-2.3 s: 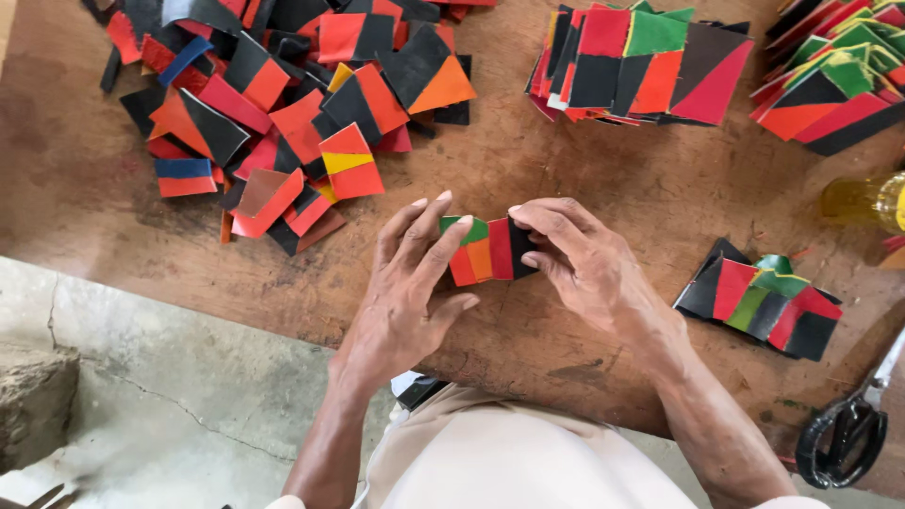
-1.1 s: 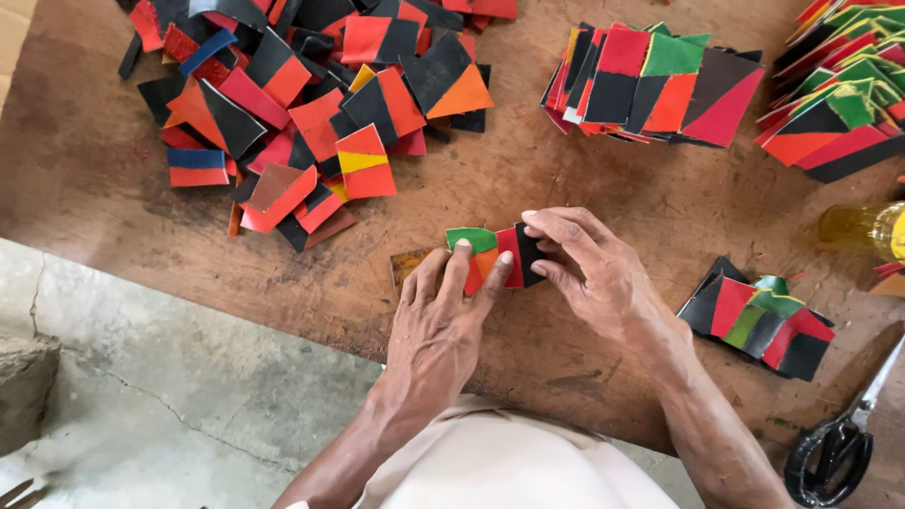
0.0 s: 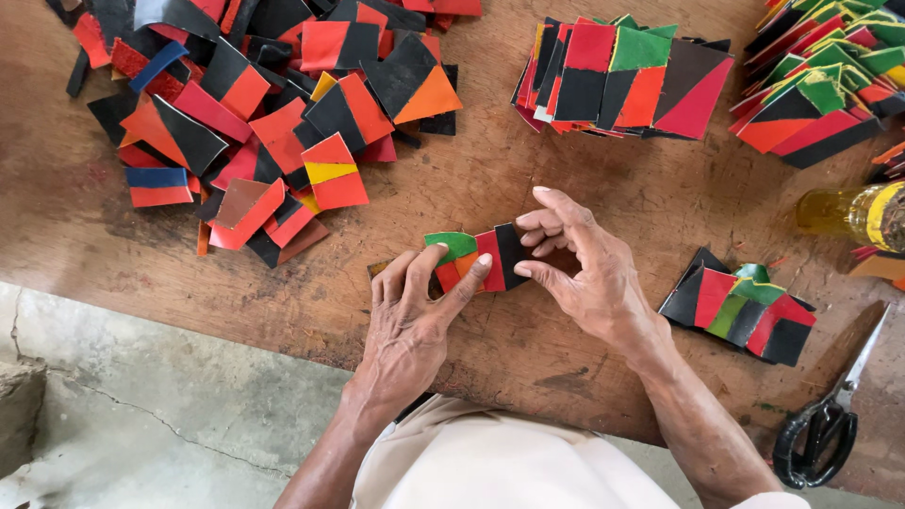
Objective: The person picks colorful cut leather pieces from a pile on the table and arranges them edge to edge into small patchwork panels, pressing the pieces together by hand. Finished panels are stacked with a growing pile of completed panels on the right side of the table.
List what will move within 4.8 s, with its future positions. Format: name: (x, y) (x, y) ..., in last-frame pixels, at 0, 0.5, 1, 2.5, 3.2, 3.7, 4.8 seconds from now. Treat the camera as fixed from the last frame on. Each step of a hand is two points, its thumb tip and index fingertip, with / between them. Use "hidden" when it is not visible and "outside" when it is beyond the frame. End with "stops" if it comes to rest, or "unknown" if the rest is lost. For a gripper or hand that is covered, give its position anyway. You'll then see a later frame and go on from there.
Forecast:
patchwork panel with green top and orange stripe: (477, 260) (467, 268) (451, 271) (415, 279) (429, 276) (431, 280) (438, 278)
red and black striped leather piece: (236, 79) (236, 79) (236, 79) hidden (218, 119) (299, 186) (310, 207)
left hand: (431, 319)/(488, 264) (437, 304)/(429, 235) (427, 309)/(406, 235) (222, 139)/(179, 91) (237, 148)/(118, 51) (259, 187)/(215, 134) (303, 207)/(267, 173)
right hand: (518, 269)/(538, 189) (510, 277)/(483, 230) (493, 294)/(436, 259) (426, 309)/(399, 262) (437, 307)/(414, 259) (439, 312)/(416, 262) (448, 305)/(427, 262)

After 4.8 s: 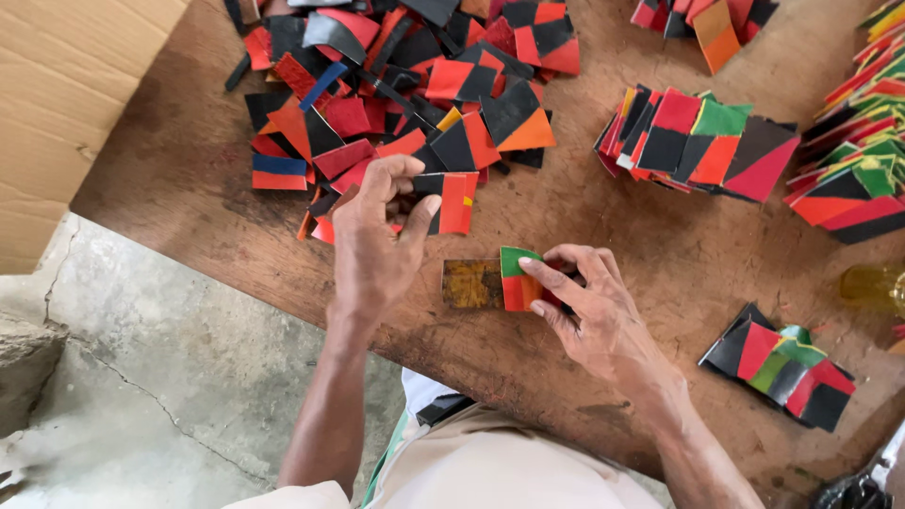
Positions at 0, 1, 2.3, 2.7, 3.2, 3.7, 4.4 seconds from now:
red and black striped leather piece: (444, 202) (479, 286) (482, 275) (480, 276) (478, 279) (469, 278) (453, 270)
left hand: (435, 202)/(417, 169) (483, 327)/(476, 233) (479, 311)/(486, 240) (479, 311)/(476, 222) (480, 317)/(476, 224) (467, 316)/(471, 230) (450, 300)/(457, 227)
right hand: (535, 308)/(526, 266) (542, 309)/(522, 269) (541, 302)/(509, 261) (536, 301)/(508, 260) (537, 304)/(509, 260) (540, 306)/(510, 263) (544, 307)/(511, 270)

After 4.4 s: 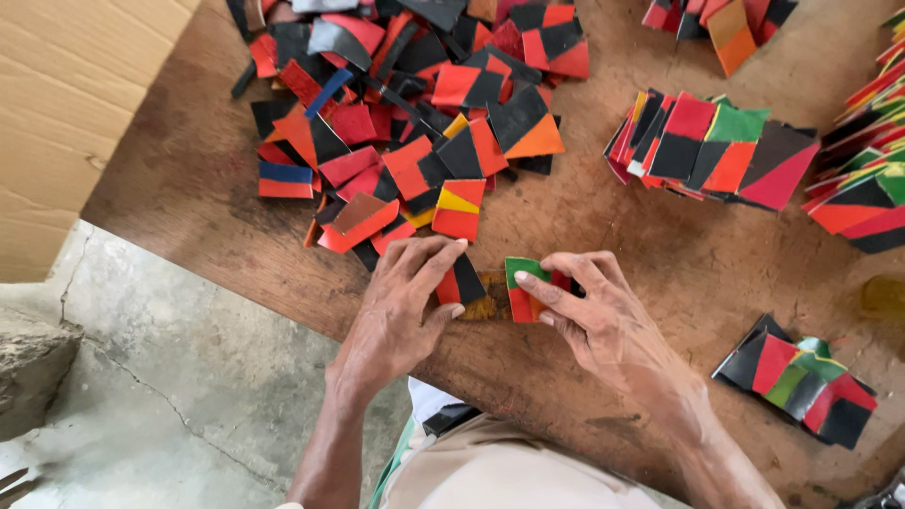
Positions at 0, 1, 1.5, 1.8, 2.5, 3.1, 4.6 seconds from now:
red and black striped leather piece: (458, 281) (437, 173) (445, 196) stops
red leather piece with black end: (467, 86) (467, 86) (467, 86) (462, 87) (439, 161) (459, 251) (492, 296)
left hand: (456, 312)/(462, 239) (488, 224)/(499, 183) (432, 103)/(429, 59) (442, 93)/(429, 54) (425, 174)/(414, 126) (462, 261)/(441, 223) (492, 332)/(491, 272)
right hand: (552, 320)/(518, 283) (536, 309)/(507, 269) (535, 311)/(507, 271) (538, 310)/(509, 271) (541, 320)/(513, 278) (547, 320)/(512, 281) (551, 318)/(518, 276)

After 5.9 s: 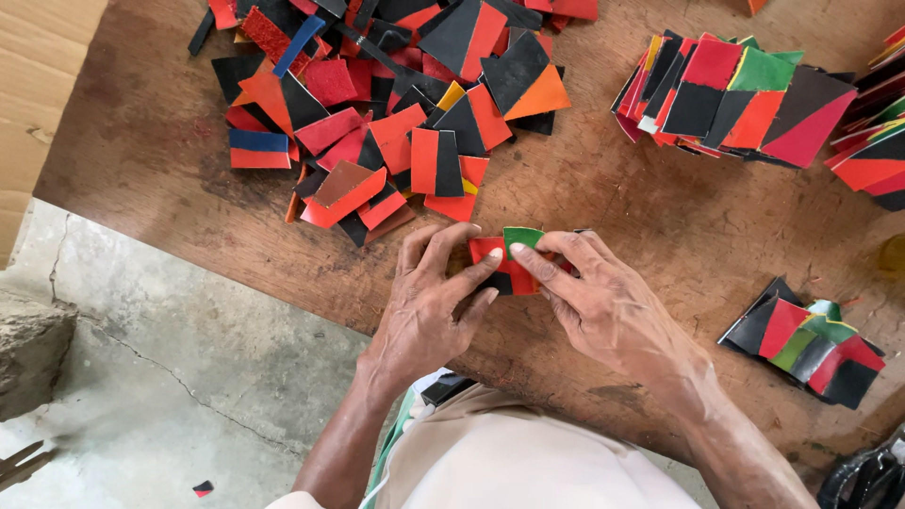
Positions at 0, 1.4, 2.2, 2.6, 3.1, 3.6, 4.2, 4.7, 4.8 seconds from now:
patchwork panel with green top and orange stripe: (534, 260) (561, 272) (575, 275) (750, 188) (785, 103) (771, 108) stops
red leather piece with black end: (489, 266) (501, 276) (523, 279) (673, 173) (721, 89) (701, 90) stops
patchwork panel with green tip and orange triangle: (871, 170) (871, 170) (871, 170) (871, 170) (871, 170) (871, 170) outside (630, 285) (630, 285)
worn yellow-brown rectangular template: (461, 263) (461, 263) (461, 263) (461, 263) (461, 263) (461, 263) (642, 249) (499, 276) (499, 276)
left hand: (488, 299)/(497, 257) (428, 261)/(424, 243) (545, 247)/(533, 244) (785, 126)/(758, 114) (837, 43)/(833, 3) outside (624, 288)/(659, 206) (564, 338)/(549, 211) (575, 337)/(574, 235)
right hand: (554, 295)/(513, 248) (663, 248)/(663, 203) (626, 268)/(632, 248) (865, 188)/(887, 160) outside outside outside (671, 245)/(680, 200) (700, 234)/(698, 195)

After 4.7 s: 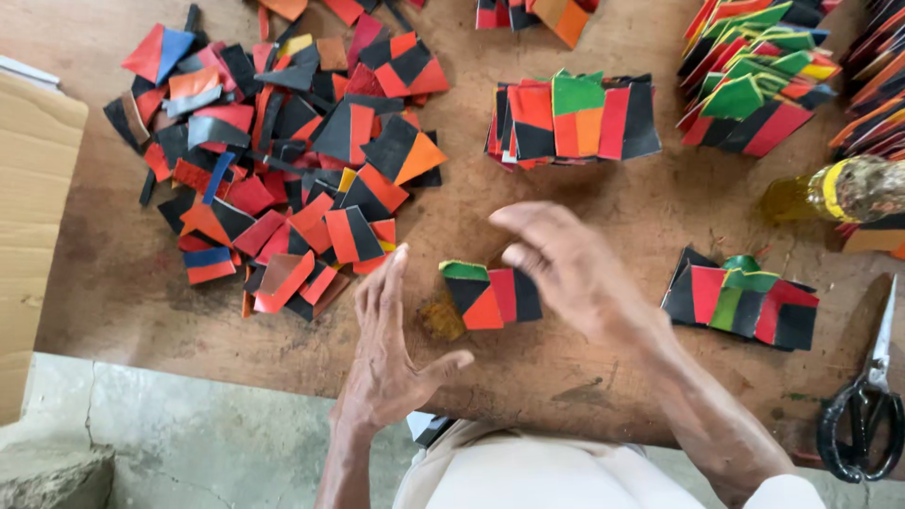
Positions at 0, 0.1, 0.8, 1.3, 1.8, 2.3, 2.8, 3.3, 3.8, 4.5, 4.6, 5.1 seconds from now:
red and black striped leather piece: (352, 235) (352, 235) (352, 235) (352, 235) (352, 235) (352, 235) (352, 235) (352, 235) (387, 283) (428, 310) stops
patchwork panel with green tip and orange triangle: (492, 296) (492, 296) (494, 300) (500, 291) (495, 290) (467, 298) (445, 300) (437, 304) stops
left hand: (463, 354)/(405, 255) (472, 350)/(431, 267) (507, 330)/(498, 281) (512, 320)/(505, 275) (511, 319)/(503, 271) (453, 347)/(418, 270) (444, 340)/(414, 284) (362, 290)/(333, 250) (341, 287)/(330, 279) (406, 349)/(380, 292) (404, 350)/(384, 297) (404, 345)/(400, 306)
right hand: (509, 254)/(499, 218) (543, 237)/(531, 207) (560, 281)/(546, 256) (560, 276)/(544, 255) (545, 280)/(533, 265) (495, 322)/(476, 284) (468, 326)/(440, 283) (457, 331)/(430, 281) (457, 328)/(429, 281) (462, 325)/(424, 291) stops

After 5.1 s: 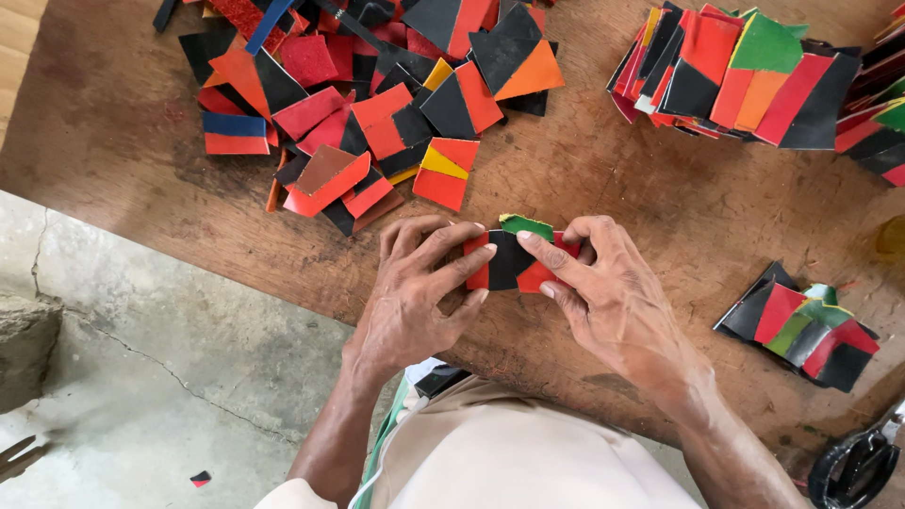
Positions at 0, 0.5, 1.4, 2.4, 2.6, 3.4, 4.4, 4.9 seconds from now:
patchwork panel with green tip and orange triangle: (537, 259) (534, 258) (538, 256) (529, 259) (527, 262) (529, 263) (534, 261) (554, 268)
left hand: (479, 298)/(491, 254) (477, 305)/(490, 248) (485, 300)/(491, 249) (361, 246)/(354, 223) (336, 249)/(345, 239) (436, 286)/(420, 248) (440, 290)/(422, 252) (488, 266)/(482, 231)
right hand: (551, 289)/(526, 239) (549, 291)/(523, 241) (551, 289)/(527, 240) (559, 301)/(495, 266) (559, 304)/(490, 271) (560, 303)/(489, 270) (566, 301)/(499, 270) (582, 294)/(607, 227)

